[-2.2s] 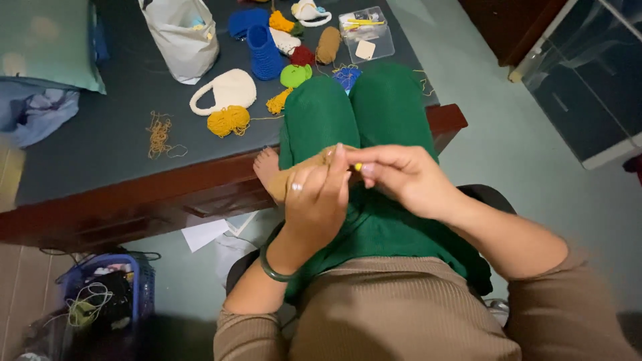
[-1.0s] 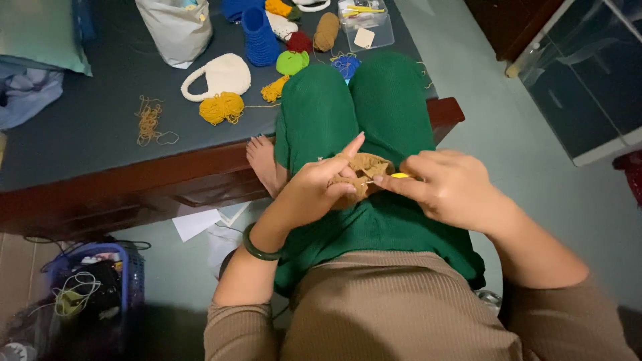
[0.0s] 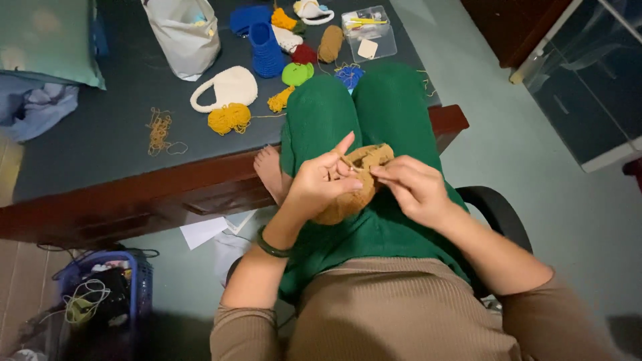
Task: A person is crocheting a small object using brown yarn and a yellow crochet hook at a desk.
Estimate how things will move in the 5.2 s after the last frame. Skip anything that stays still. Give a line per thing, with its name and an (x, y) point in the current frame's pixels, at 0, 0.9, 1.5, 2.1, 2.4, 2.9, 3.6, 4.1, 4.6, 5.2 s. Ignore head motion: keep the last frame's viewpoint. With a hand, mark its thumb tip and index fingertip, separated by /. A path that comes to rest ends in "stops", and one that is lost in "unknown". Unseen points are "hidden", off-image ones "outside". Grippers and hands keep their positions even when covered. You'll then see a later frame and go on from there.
brown crocheted basket: (353, 189) (369, 196) (362, 209) (366, 217) (366, 208) (355, 200) (369, 208) (365, 204) (368, 200) (371, 205)
yellow crochet hook: (377, 172) (388, 183) (388, 183) (403, 188) (398, 179) (375, 172) (388, 181) (373, 184) (378, 175) (394, 176)
left hand: (359, 188)/(354, 153) (377, 201)/(369, 181) (368, 205)/(361, 197) (369, 220)/(378, 208) (377, 199)/(370, 175) (364, 186)/(358, 142) (369, 205)/(350, 210) (360, 192)/(354, 169) (370, 176)/(350, 142) (374, 194)/(366, 165)
right hand: (379, 177)/(373, 174) (394, 184)/(373, 174) (393, 181)/(375, 180) (406, 191)/(388, 202) (409, 186)/(388, 182) (380, 175)/(368, 169) (394, 181)/(369, 170) (399, 183)/(368, 180) (383, 173)/(373, 152) (401, 173)/(387, 172)

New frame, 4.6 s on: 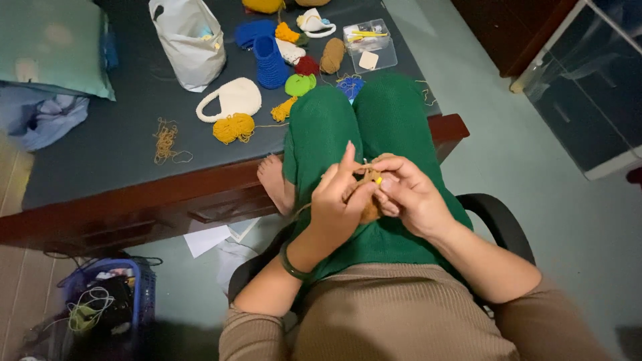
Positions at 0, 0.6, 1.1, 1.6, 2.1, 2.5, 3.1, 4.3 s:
brown crocheted basket: (369, 206) (372, 210) (374, 215) (373, 213) (374, 215) (376, 220) (376, 220) (374, 230)
yellow crochet hook: (378, 180) (394, 181) (408, 181) (398, 184) (389, 187) (392, 192) (394, 196) (389, 196)
left hand: (371, 181)/(351, 148) (374, 199)/(367, 171) (373, 204)/(367, 185) (376, 198)/(360, 188) (374, 201)/(371, 187) (366, 198)/(367, 196) (369, 198)/(375, 188) (367, 209)/(379, 192)
right hand: (383, 179)/(373, 158) (401, 178)/(387, 178) (413, 184)/(393, 185) (400, 187)/(383, 184) (408, 184)/(394, 188) (403, 188)/(394, 190) (400, 198)/(373, 188) (415, 190)/(396, 197)

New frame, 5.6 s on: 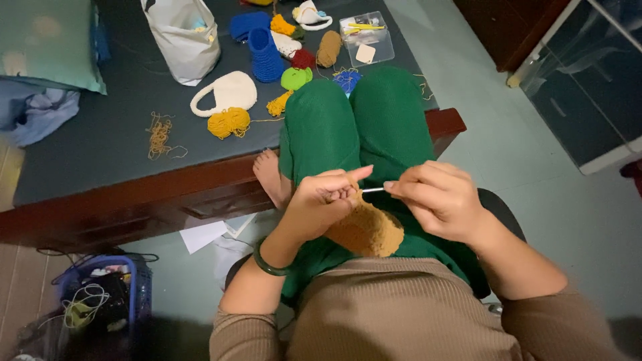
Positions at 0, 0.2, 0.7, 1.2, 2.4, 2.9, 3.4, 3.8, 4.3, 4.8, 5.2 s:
brown crocheted basket: (367, 229) (366, 233) (369, 218) (357, 188) (355, 136) stops
yellow crochet hook: (384, 189) (387, 196) (367, 175) (360, 124) (372, 181) (369, 175) (370, 170) stops
left hand: (359, 200)/(359, 203) (357, 203)/(356, 210) (361, 181)/(355, 198) (315, 153)/(323, 169) (351, 181)/(339, 180) (344, 176)/(340, 176) stops
right hand: (399, 185)/(389, 191) (400, 193)/(393, 196) (373, 173)/(371, 174) (386, 185)/(377, 169) (402, 127)/(416, 109) (437, 131)/(449, 108) (409, 143)/(413, 118) stops

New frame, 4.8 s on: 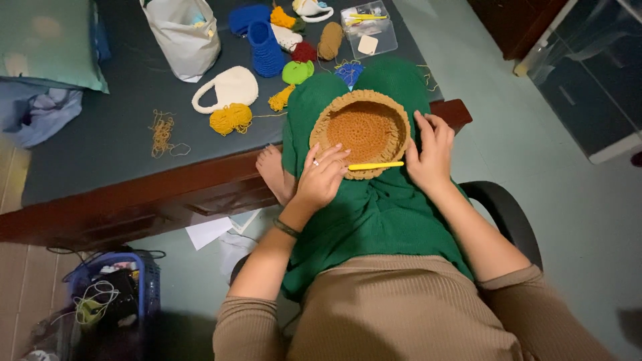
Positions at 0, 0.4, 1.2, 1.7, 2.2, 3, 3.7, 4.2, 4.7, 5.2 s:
brown crocheted basket: (360, 133) (360, 134) (360, 133) (360, 133) (361, 134) (359, 134) (362, 135) (360, 135) (361, 135) (374, 117)
yellow crochet hook: (374, 165) (374, 166) (374, 165) (374, 166) (375, 166) (374, 166) (375, 167) (374, 169) (375, 167) (388, 115)
left hand: (350, 169)/(345, 169) (351, 169)/(344, 171) (350, 170)/(345, 169) (350, 169)/(344, 170) (351, 169)/(345, 170) (350, 169)/(346, 169) (351, 171)/(346, 171) (350, 172)/(344, 173) (351, 170)/(346, 172) (343, 134)/(350, 136)
right hand: (413, 138)/(417, 112) (412, 138)/(416, 112) (411, 137)/(416, 112) (412, 137)/(417, 112) (413, 138)/(416, 112) (411, 138)/(416, 112) (454, 329)/(429, 267) (494, 327)/(475, 289) (491, 348)/(475, 326) (478, 156)/(468, 168)

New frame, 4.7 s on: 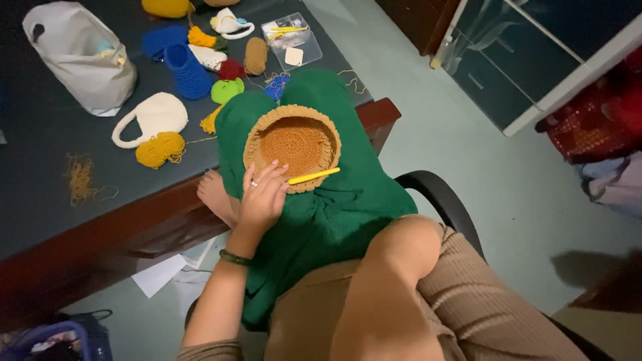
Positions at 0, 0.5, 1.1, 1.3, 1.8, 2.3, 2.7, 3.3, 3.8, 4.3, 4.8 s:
brown crocheted basket: (293, 147) (299, 129) (304, 167) (302, 178) (302, 186) (317, 189) (317, 182) (306, 176) (310, 206) (317, 218) (313, 207)
yellow crochet hook: (313, 175) (312, 125) (313, 125) (319, 142) (334, 154) (328, 167) (328, 168) (322, 169) (329, 173) (348, 179) (341, 183)
left hand: (290, 183)/(285, 186) (272, 150)/(280, 150) (302, 128)/(300, 139) (300, 135)/(302, 153) (283, 161)/(299, 150) (312, 190)/(307, 156) (313, 180)/(307, 151) (309, 190)/(291, 158) (304, 203)/(297, 163) (308, 215)/(311, 182) (316, 210)/(308, 178)
right hand: (428, 336)/(414, 317) (387, 157)/(383, 168) (315, 134)/(317, 124) (316, 149)/(309, 146) (328, 166)/(318, 160) (331, 166)/(311, 161) (335, 169)/(315, 156) (329, 171)/(306, 155) (329, 175)/(310, 163) (354, 180)/(332, 190) (352, 196)/(335, 190)

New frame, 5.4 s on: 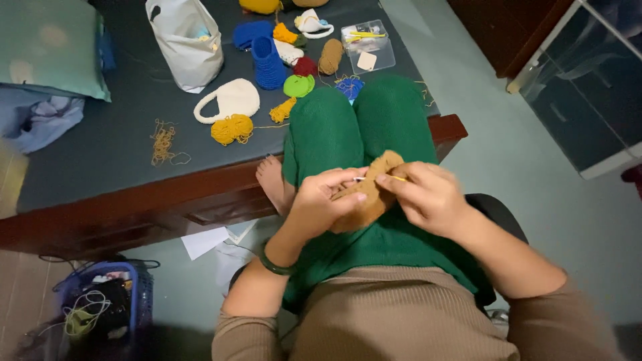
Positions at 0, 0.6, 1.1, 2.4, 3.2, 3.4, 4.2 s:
brown crocheted basket: (369, 197) (384, 215) (378, 217) (382, 223) (366, 174) (363, 196) (374, 216)
yellow crochet hook: (397, 178) (391, 198) (371, 197) (407, 191) (398, 183) (396, 181) (369, 198)
left hand: (369, 200)/(367, 175) (378, 207)/(374, 205) (375, 210)/(373, 189) (368, 208)/(367, 213) (374, 198)/(362, 180) (359, 196)/(360, 183) (357, 209)/(362, 204)
right hand: (396, 183)/(380, 181) (413, 196)/(385, 189) (405, 197)/(374, 194) (417, 190)/(393, 207) (383, 185)/(376, 182) (408, 182)/(381, 182) (397, 195)/(369, 192)

